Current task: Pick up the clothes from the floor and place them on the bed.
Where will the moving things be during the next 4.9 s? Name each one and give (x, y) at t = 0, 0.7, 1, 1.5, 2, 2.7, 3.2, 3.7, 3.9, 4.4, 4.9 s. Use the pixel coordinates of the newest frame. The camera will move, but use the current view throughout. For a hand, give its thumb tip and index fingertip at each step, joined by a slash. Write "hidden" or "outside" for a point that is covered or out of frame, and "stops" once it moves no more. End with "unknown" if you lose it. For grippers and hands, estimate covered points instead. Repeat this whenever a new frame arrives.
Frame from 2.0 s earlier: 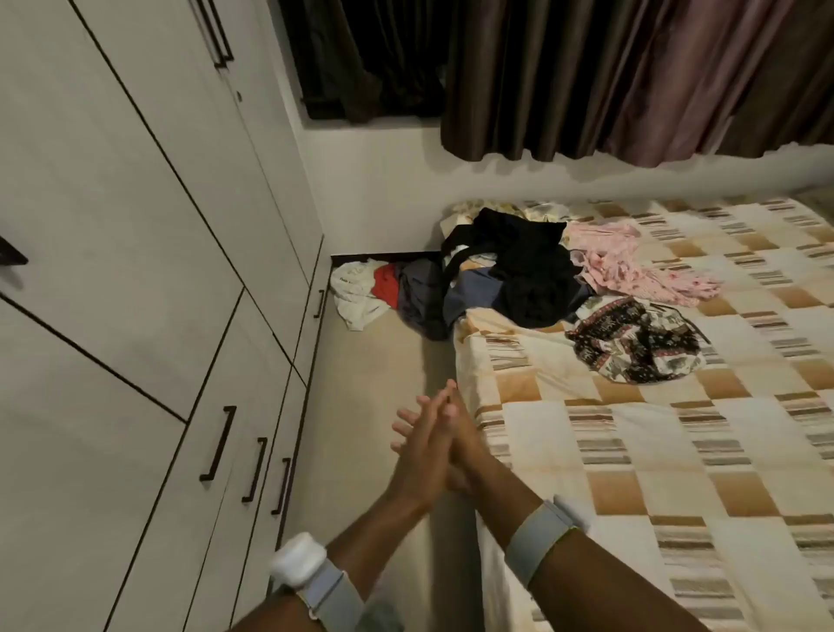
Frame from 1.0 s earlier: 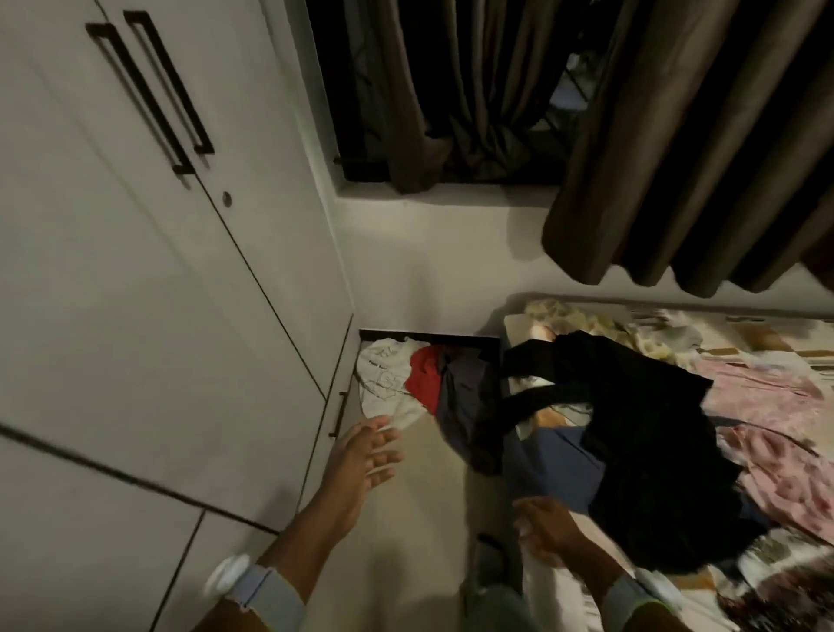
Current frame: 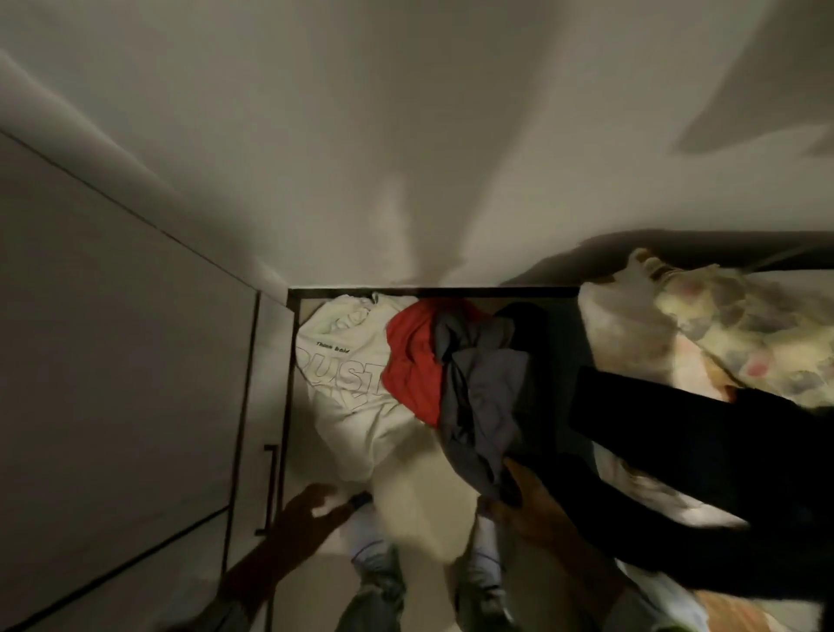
bundle of grey, red and dark clothes: (467, 384) (454, 381) (461, 390) (429, 413) (430, 417) (441, 432) (503, 599) hidden hidden hidden hidden
white printed T-shirt: (352, 378) (368, 352) (368, 350) (373, 373) (385, 352) (387, 396) hidden hidden hidden hidden hidden
left hand: (356, 514)/(339, 498) (398, 384)/(405, 401) (377, 367)/(367, 375) (403, 401)/(404, 409) (408, 374)/(405, 376) (424, 398)/(420, 395) (459, 506)/(442, 485) unknown
right hand: (473, 511)/(490, 459) (426, 400)/(430, 387) (488, 352)/(513, 343) (461, 397)/(471, 397) (464, 396)/(471, 399) (463, 404)/(469, 409) (569, 521)/(583, 503) unknown

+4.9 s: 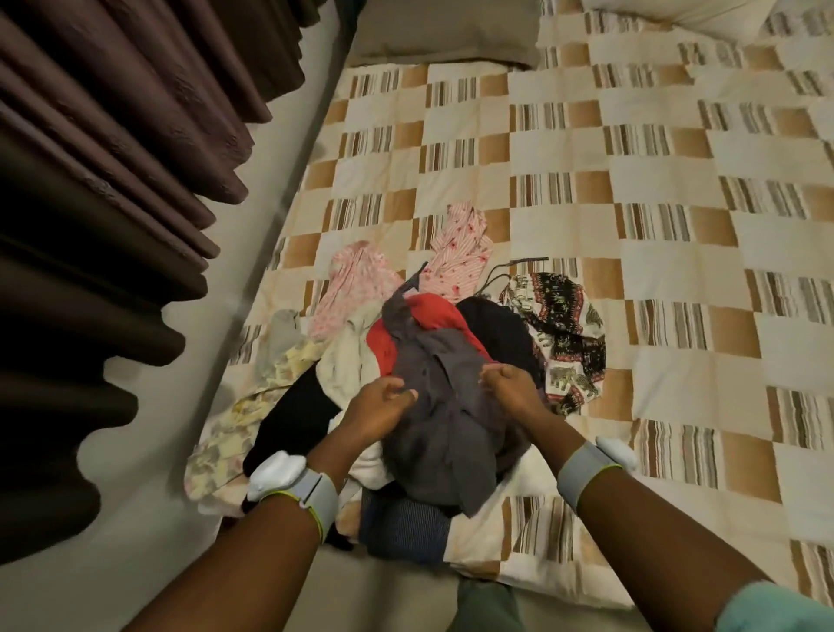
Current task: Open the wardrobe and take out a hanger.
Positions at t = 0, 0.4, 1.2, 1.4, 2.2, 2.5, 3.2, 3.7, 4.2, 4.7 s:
left hand: (419, 393)/(407, 390) (322, 495)/(323, 487) unknown
right hand: (485, 380)/(481, 384) (397, 410)/(395, 421) unknown

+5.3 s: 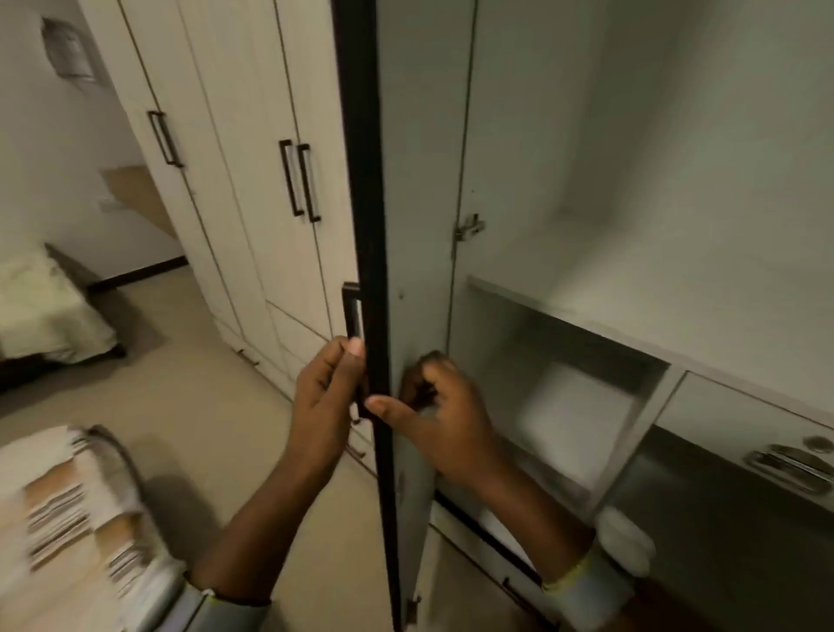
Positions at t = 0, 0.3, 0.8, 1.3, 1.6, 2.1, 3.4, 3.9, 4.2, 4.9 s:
white wardrobe door with black handle: (397, 287) (333, 259) (327, 234) (346, 205) (346, 205) (346, 205) hidden hidden hidden hidden
left hand: (355, 337)/(375, 356) (225, 294)/(262, 291) (218, 298)/(212, 288) (503, 327)/(506, 291) (641, 293)/(655, 259) (709, 345)/(696, 327) outside outside outside unknown
right hand: (371, 394)/(408, 397) (275, 359)/(285, 363) (286, 351)/(292, 314) (508, 327)/(512, 294) (703, 310)/(710, 278) (769, 379)/(791, 369) unknown

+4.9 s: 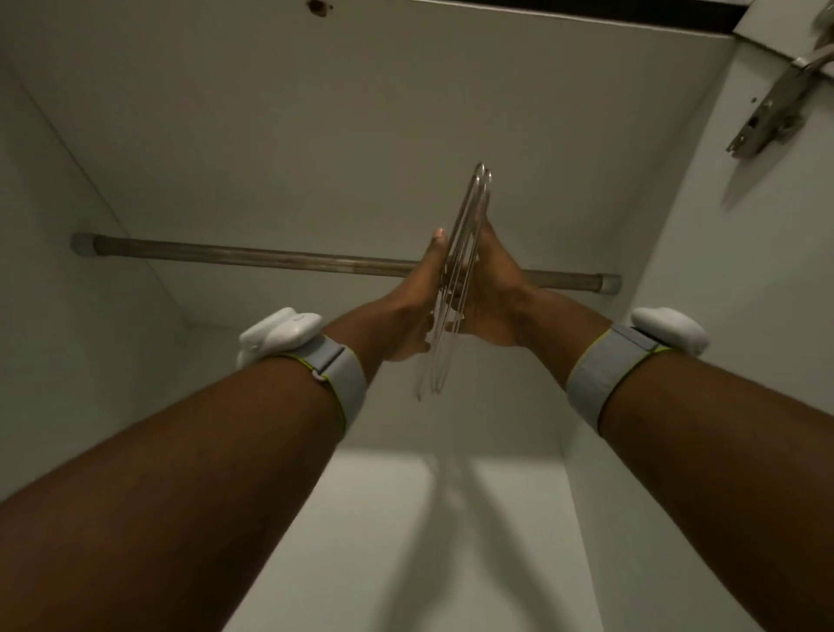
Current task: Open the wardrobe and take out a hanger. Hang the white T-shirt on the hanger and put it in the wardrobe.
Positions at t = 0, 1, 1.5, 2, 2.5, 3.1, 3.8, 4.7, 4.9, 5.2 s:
bunch of wire hangers: (456, 274) (480, 269) (470, 285) outside hidden hidden hidden hidden hidden hidden
left hand: (450, 230)/(470, 271) (456, 291)/(461, 303) (454, 297)/(488, 290) outside unknown
right hand: (468, 209)/(418, 281) (447, 231)/(470, 222) (471, 248)/(487, 252) outside unknown

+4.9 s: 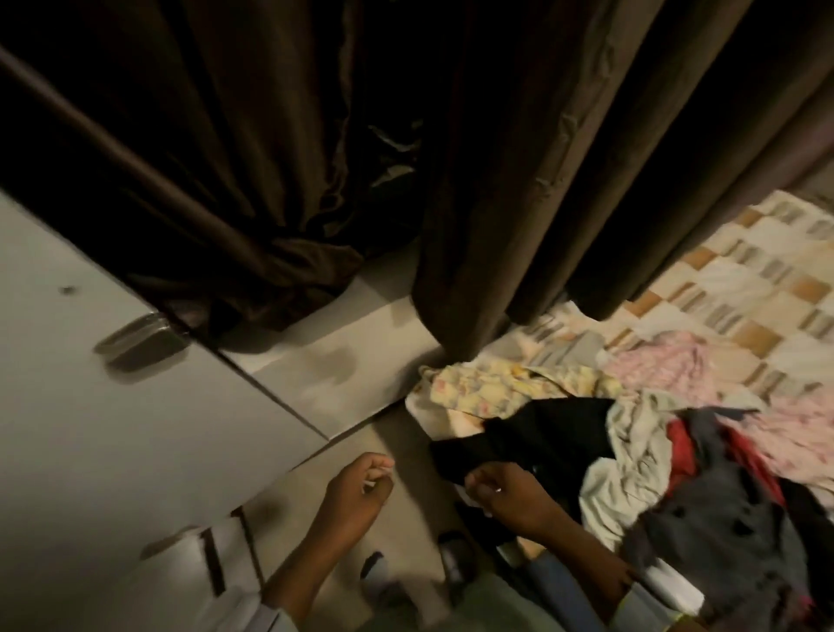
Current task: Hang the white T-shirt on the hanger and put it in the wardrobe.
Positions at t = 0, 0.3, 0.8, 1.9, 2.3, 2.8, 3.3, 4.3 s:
white printed T-shirt: (628, 463) (628, 463) (654, 441) (556, 468) outside hidden hidden outside
left hand: (389, 480)/(396, 471) (449, 483)/(456, 473) (550, 474)/(547, 467) (502, 373)/(514, 337) unknown
right hand: (473, 486)/(468, 496) (546, 512)/(545, 518) (597, 495)/(614, 482) (581, 368)/(582, 370) (292, 502)/(293, 442) outside unknown

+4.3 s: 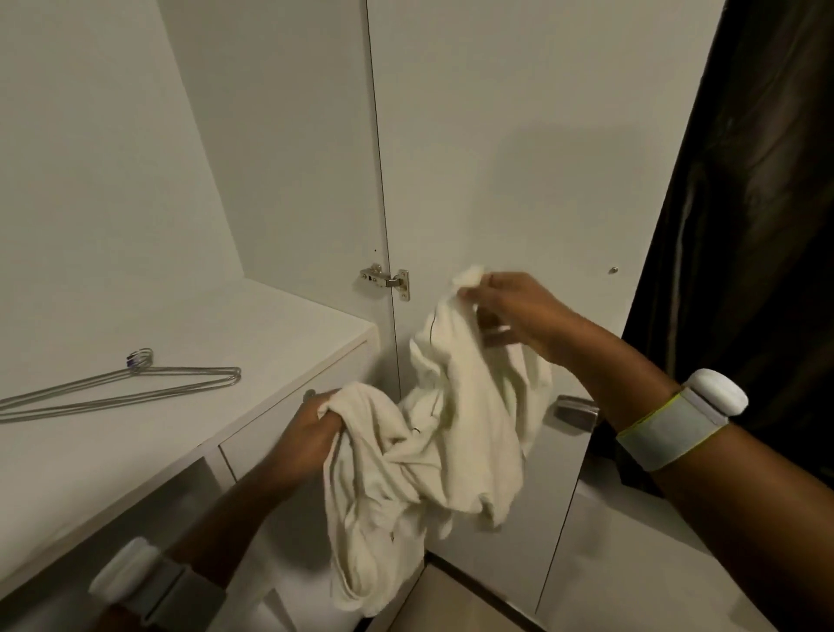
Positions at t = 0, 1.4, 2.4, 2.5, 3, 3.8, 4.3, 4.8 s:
white printed T-shirt: (430, 443) (392, 398) (408, 398) (409, 406) (375, 435) (288, 452) (124, 435) (104, 409)
left hand: (351, 400)/(359, 414) (314, 306)/(331, 322) (277, 295)/(272, 285) (280, 297)/(267, 284) (279, 338)/(238, 347) (125, 375)/(150, 389) outside/(17, 396) (23, 408)/(38, 417)
right hand: (464, 291)/(468, 305) (410, 289)/(426, 288) (471, 292)/(510, 264) (475, 295)/(526, 269) (486, 281)/(486, 261) (388, 303)/(395, 331) (232, 329)/(246, 340) (128, 364)/(166, 364)

